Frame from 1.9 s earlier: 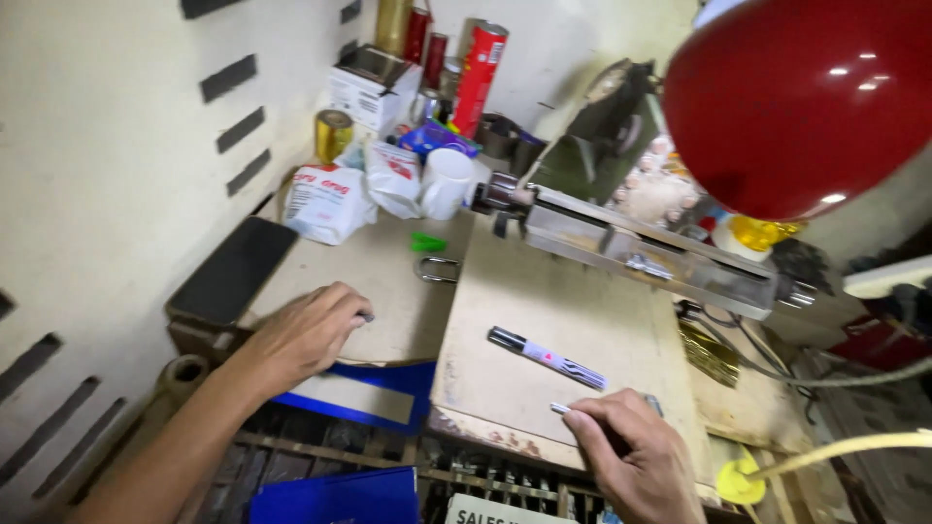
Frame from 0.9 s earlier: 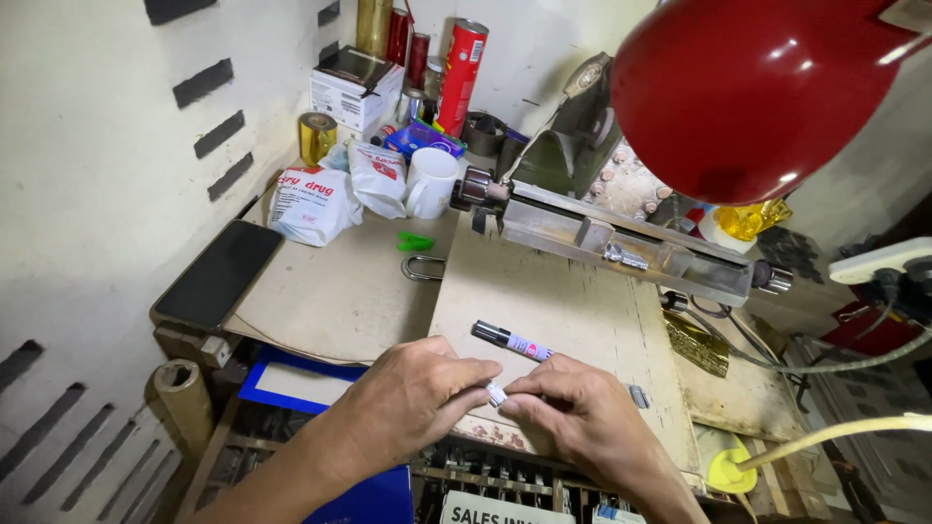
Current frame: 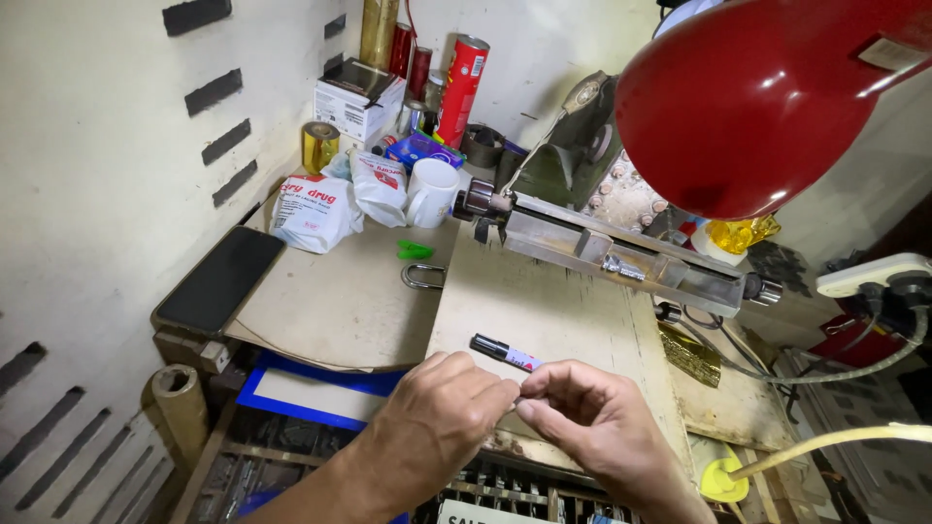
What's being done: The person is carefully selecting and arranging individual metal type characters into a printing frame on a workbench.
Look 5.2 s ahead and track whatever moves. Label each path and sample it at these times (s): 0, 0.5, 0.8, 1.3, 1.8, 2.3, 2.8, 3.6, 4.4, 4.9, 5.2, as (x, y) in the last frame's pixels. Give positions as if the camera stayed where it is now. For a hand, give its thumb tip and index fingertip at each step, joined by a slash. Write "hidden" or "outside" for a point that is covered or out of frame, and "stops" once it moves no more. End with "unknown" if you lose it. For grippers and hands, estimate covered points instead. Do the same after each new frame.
small bunch of metal type: (518, 399) (494, 391) (481, 387) (483, 385) (476, 391) (486, 389) (475, 392) hidden (542, 369) (595, 392) (598, 401)
left hand: (504, 397)/(501, 409) (472, 401)/(478, 393) (482, 399)/(486, 387) (487, 394)/(486, 387) (475, 402)/(485, 388) (484, 404)/(487, 393) (480, 404)/(483, 394) (485, 399)/(489, 392) (553, 380)/(549, 377) (612, 410)/(606, 417) (626, 424)/(621, 427)
right hand: (521, 411)/(516, 399) (473, 393)/(468, 386) (500, 407)/(495, 368) (505, 411)/(493, 389) (499, 414)/(487, 390) (504, 405)/(490, 387) (492, 410)/(481, 393) (485, 396)/(479, 394) (564, 405)/(566, 376) (594, 420)/(595, 394) (601, 424)/(597, 398)

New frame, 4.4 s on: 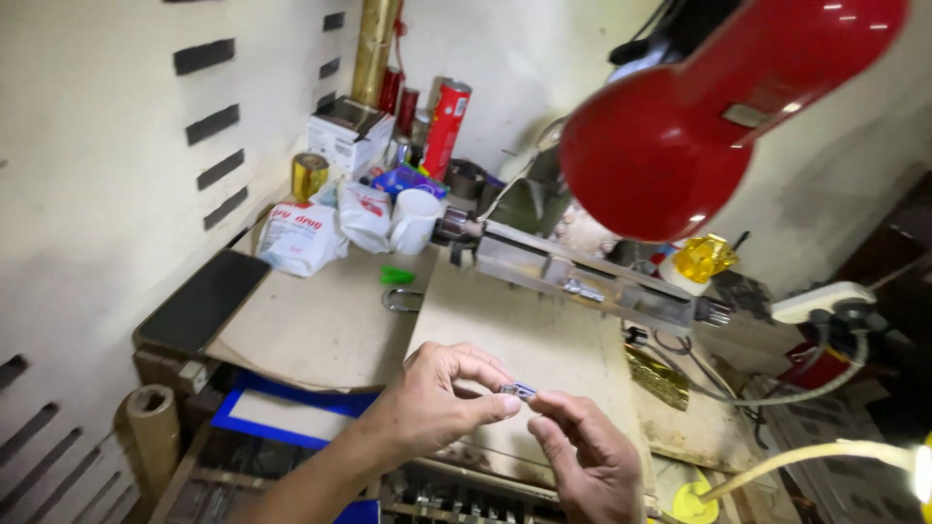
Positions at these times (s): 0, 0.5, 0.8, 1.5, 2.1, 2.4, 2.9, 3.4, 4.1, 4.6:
small bunch of metal type: (510, 392) (559, 414) (563, 423) hidden hidden hidden (576, 426) (575, 429) stops
left hand: (519, 402)/(516, 400) (574, 430)/(569, 438) (585, 444)/(583, 447) (582, 432)/(578, 434) (587, 435)/(587, 437) (587, 436)/(582, 445) (590, 440)/(588, 448) (592, 445)/(591, 450) stops
right hand: (531, 427)/(533, 400) (559, 442)/(560, 416) (567, 447)/(563, 421) (563, 444)/(562, 412) (565, 445)/(569, 406) (569, 446)/(566, 412) (565, 440)/(584, 400) (566, 445)/(576, 414) stops

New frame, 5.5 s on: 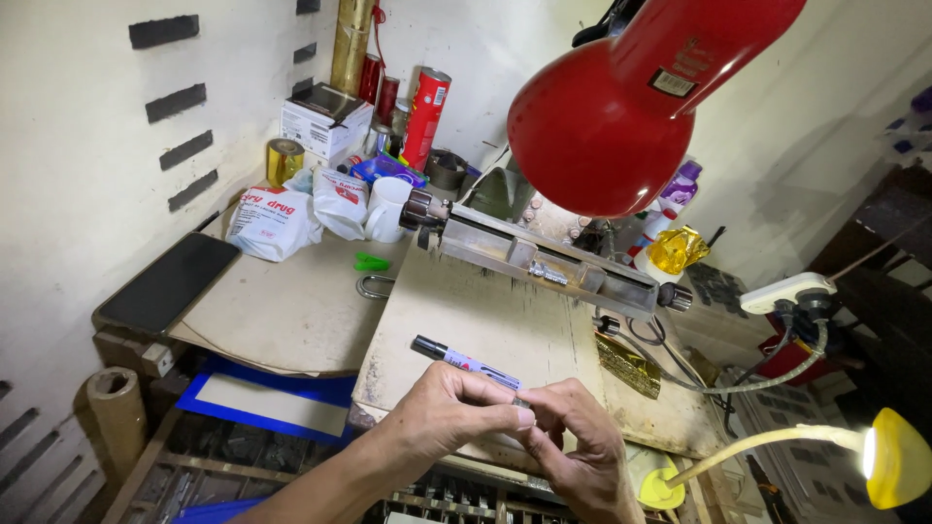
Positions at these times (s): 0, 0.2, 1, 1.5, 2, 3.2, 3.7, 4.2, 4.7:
small bunch of metal type: (521, 403) hidden hidden hidden (522, 405) (525, 416) (517, 417) (516, 419) (500, 417)
left hand: (531, 417)/(539, 424) (531, 413)/(539, 420) (530, 413)/(536, 422) (530, 416)/(537, 427) (534, 419)/(537, 423) (528, 428)/(540, 410) (516, 426)/(532, 409) (514, 435)/(527, 411) (496, 427)/(507, 418)
right hand: (521, 423)/(518, 399) (518, 423)/(514, 398) (520, 426)/(523, 389) (519, 425)/(514, 396) (521, 422)/(530, 380) (544, 429)/(537, 403) (526, 427)/(517, 410) (528, 423)/(517, 420) (521, 428)/(507, 418)

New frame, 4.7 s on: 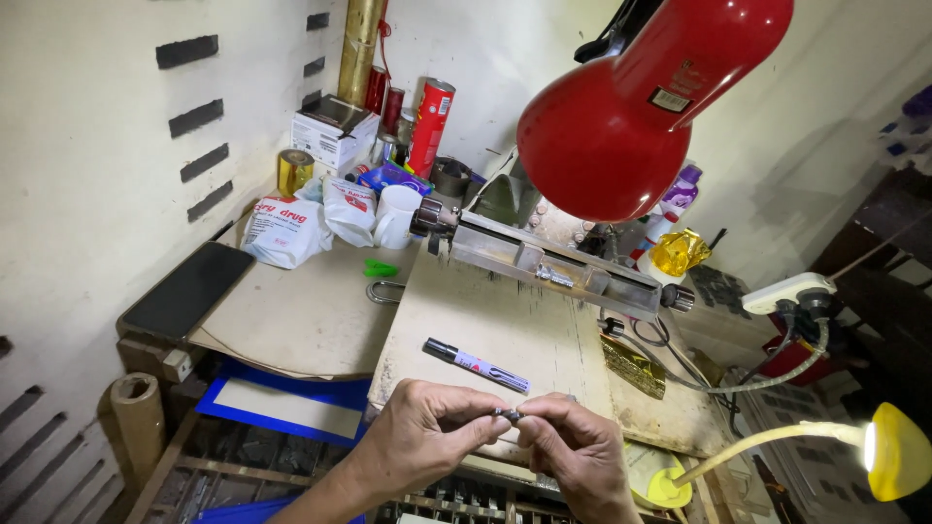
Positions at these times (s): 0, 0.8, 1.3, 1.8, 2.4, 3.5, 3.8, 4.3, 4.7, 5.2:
small bunch of metal type: (510, 415) (495, 407) (478, 408) (501, 407) (509, 425) (513, 403) stops
left hand: (506, 423)/(517, 415) (454, 401)/(425, 415) (479, 414)/(486, 406) (507, 420)/(511, 419) (507, 413)/(506, 436) (516, 402)/(514, 418) (519, 408)/(523, 416) (517, 408)/(521, 418) (516, 407)/(518, 423) (516, 408)/(515, 423)
right hand: (529, 426)/(516, 416) (506, 420)/(493, 413) (487, 420)/(477, 399) (515, 432)/(510, 398) (501, 438)/(498, 411) (506, 423)/(511, 388) (510, 422)/(513, 390) (511, 420)/(514, 386) (508, 422)/(508, 389) (507, 422)/(514, 382)

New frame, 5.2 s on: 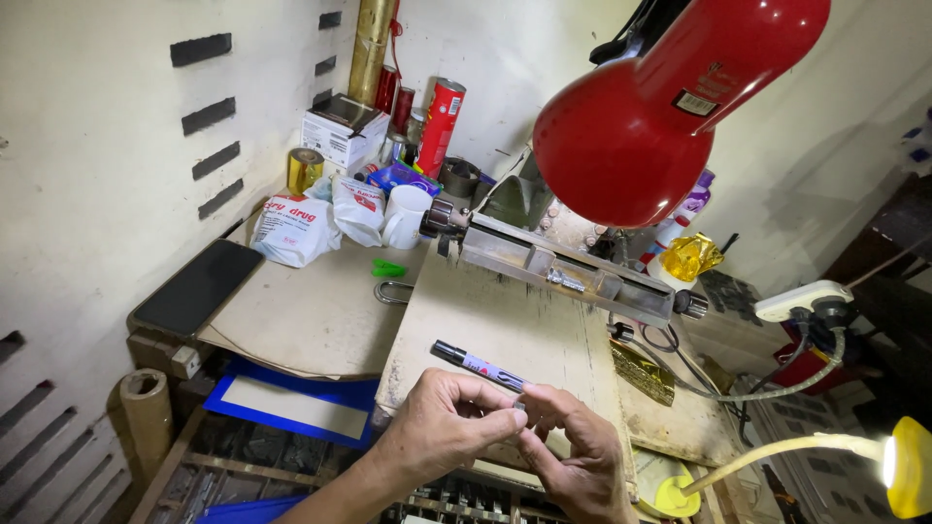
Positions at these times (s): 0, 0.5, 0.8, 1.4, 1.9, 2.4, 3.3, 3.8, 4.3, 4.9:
small bunch of metal type: (518, 406) (518, 409) hidden hidden hidden hidden (518, 406) (515, 405) (482, 398) (429, 432)
left hand: (524, 415)/(524, 430) (524, 419)/(524, 429) (523, 422)/(522, 432) (524, 414)/(525, 431) (522, 413)/(523, 424) (522, 416)/(526, 429) (523, 417)/(521, 431) (522, 416)/(519, 433) (485, 416)/(486, 412) (430, 433)/(424, 416)
right hand: (515, 428)/(523, 388) (516, 429)/(521, 393) (515, 432)/(518, 396) (513, 430)/(511, 398) (511, 433)/(512, 396) (513, 431)/(510, 405) (515, 427)/(520, 387) (512, 426)/(514, 392) (521, 431)/(525, 382) (441, 439)/(443, 418)

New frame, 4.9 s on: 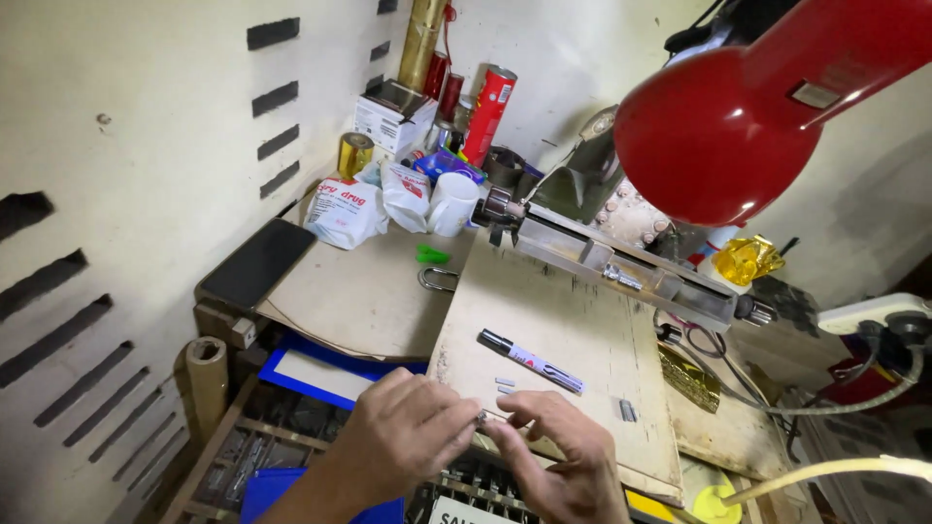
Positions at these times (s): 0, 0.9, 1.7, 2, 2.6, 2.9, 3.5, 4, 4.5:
lavender permanent marker: (532, 362) (532, 362) (532, 362) (532, 362) (529, 359) (611, 400) (661, 421) (619, 411) (609, 406)
small bunch of metal type: (481, 418) (536, 434) (543, 414) stops
left hand: (478, 419)/(474, 402) (500, 437)/(498, 417) (525, 441)/(520, 426) (522, 444)/(528, 411) (502, 419)/(514, 404) (560, 413)/(543, 400) (508, 336)/(503, 342) (537, 442)/(532, 406) (547, 436)/(540, 417)
right hand: (491, 425)/(492, 405) (534, 446)/(543, 465) (540, 438)/(545, 442) (549, 442)/(548, 434) (556, 391)/(552, 364) (633, 424)/(624, 395) (669, 423)/(632, 425) (607, 408)/(590, 428) (599, 400)/(579, 428)

